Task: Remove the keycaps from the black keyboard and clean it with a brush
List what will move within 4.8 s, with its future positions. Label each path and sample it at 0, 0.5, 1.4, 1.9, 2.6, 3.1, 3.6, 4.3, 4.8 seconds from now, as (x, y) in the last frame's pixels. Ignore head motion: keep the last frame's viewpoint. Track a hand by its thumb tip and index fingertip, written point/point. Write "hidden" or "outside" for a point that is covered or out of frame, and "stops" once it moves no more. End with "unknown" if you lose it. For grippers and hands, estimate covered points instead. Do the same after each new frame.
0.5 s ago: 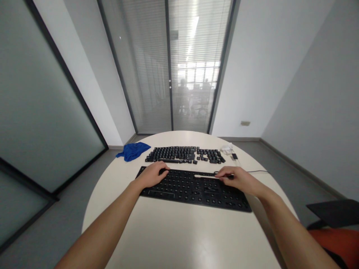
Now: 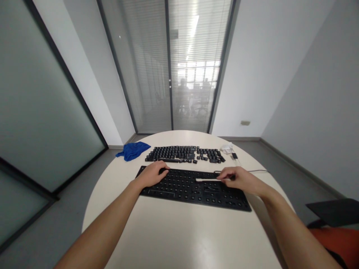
black keyboard without keycaps: (188, 187) (188, 186) (188, 187) (188, 186) (189, 187) (188, 186) (178, 186) (179, 186) (176, 186)
small white brush: (213, 180) (213, 180) (213, 185) (212, 188) (208, 193) (214, 195) (208, 192) (211, 174) (210, 174)
left hand: (167, 171)/(169, 171) (168, 171)/(169, 171) (167, 171)/(169, 171) (168, 171)/(170, 171) (168, 171)/(170, 170) (168, 171)/(169, 171) (160, 171)/(166, 170) (178, 181)/(182, 173) (174, 179)/(179, 173)
right hand: (224, 182)/(218, 182) (224, 183)/(218, 183) (225, 188)/(219, 189) (224, 190)/(217, 192) (221, 195)/(212, 196) (228, 196)/(220, 198) (220, 193)/(212, 195) (218, 176)/(214, 176) (216, 176)/(211, 176)

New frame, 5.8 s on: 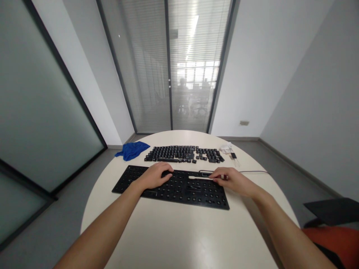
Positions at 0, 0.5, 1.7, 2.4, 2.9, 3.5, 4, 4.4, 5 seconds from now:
small white brush: (207, 178) (209, 173) (209, 180) (209, 181) (214, 182) (212, 176) (212, 172) (210, 172) (205, 173)
right hand: (214, 179)/(210, 180) (214, 175)/(211, 175) (218, 181)/(211, 182) (218, 182)/(211, 183) (225, 183)/(218, 184) (220, 178)/(216, 177) (219, 176)/(214, 175) (217, 176)/(212, 174) (212, 176)/(205, 176)

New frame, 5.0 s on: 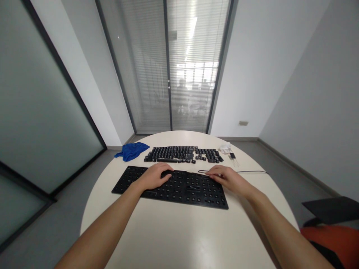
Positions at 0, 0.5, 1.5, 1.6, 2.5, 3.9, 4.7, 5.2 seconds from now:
black keyboard without keycaps: (170, 186) (169, 186) (170, 186) (170, 186) (170, 186) (157, 186) stops
small white brush: (204, 173) (210, 175) (208, 188) (208, 189) (204, 193) (207, 180) (205, 179) (204, 180)
right hand: (210, 175)/(204, 175) (219, 178)/(213, 177) (220, 191)/(211, 192) (220, 191)/(212, 192) (218, 195)/(209, 197) (215, 181)/(209, 181) (214, 182)/(208, 181) (213, 183)/(206, 182)

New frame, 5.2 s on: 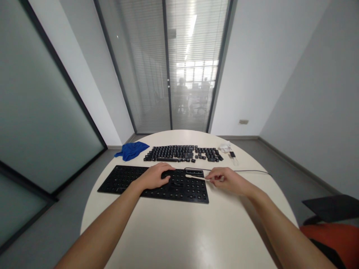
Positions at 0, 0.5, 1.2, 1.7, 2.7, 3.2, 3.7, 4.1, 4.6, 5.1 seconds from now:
small white brush: (204, 179) (204, 181) (204, 180) (204, 184) (209, 188) (209, 183) (209, 184) (209, 179) (209, 180) (209, 177)
right hand: (212, 182)/(206, 181) (214, 183)/(208, 184) (214, 182)/(207, 183) (214, 186)/(208, 187) (221, 191)/(214, 191) (218, 185)/(213, 186) (219, 185)/(212, 186) (218, 182)/(212, 182) (218, 183)/(212, 183) (217, 180)/(211, 179)

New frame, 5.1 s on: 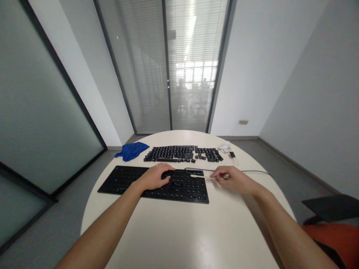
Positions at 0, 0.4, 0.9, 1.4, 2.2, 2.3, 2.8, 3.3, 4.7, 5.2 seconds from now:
small white brush: (209, 177) (211, 175) (212, 177) (213, 178) (213, 181) (213, 181) (214, 186) (215, 194) (206, 189) (205, 187)
right hand: (217, 180)/(211, 179) (219, 179)/(214, 177) (221, 180)/(216, 179) (223, 182)/(217, 180) (223, 184)/(217, 183) (223, 184)/(217, 184) (224, 189)/(218, 188) (227, 194)/(219, 195) (211, 193)/(202, 191) (208, 189)/(201, 188)

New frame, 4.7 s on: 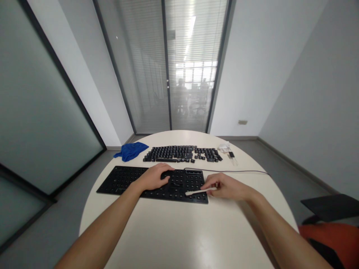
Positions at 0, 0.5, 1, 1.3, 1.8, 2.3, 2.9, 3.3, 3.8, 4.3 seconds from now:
small white brush: (204, 190) (203, 187) (203, 175) (206, 179) (206, 195) (212, 182) (212, 189) (217, 192) (215, 181) (215, 183)
right hand: (210, 194)/(201, 191) (207, 189)/(200, 188) (206, 178)/(203, 177) (209, 182)/(205, 181) (213, 198)/(206, 198) (214, 185)/(210, 185) (215, 192)/(211, 192) (221, 195)/(217, 194) (218, 184)/(215, 184) (218, 185)/(215, 185)

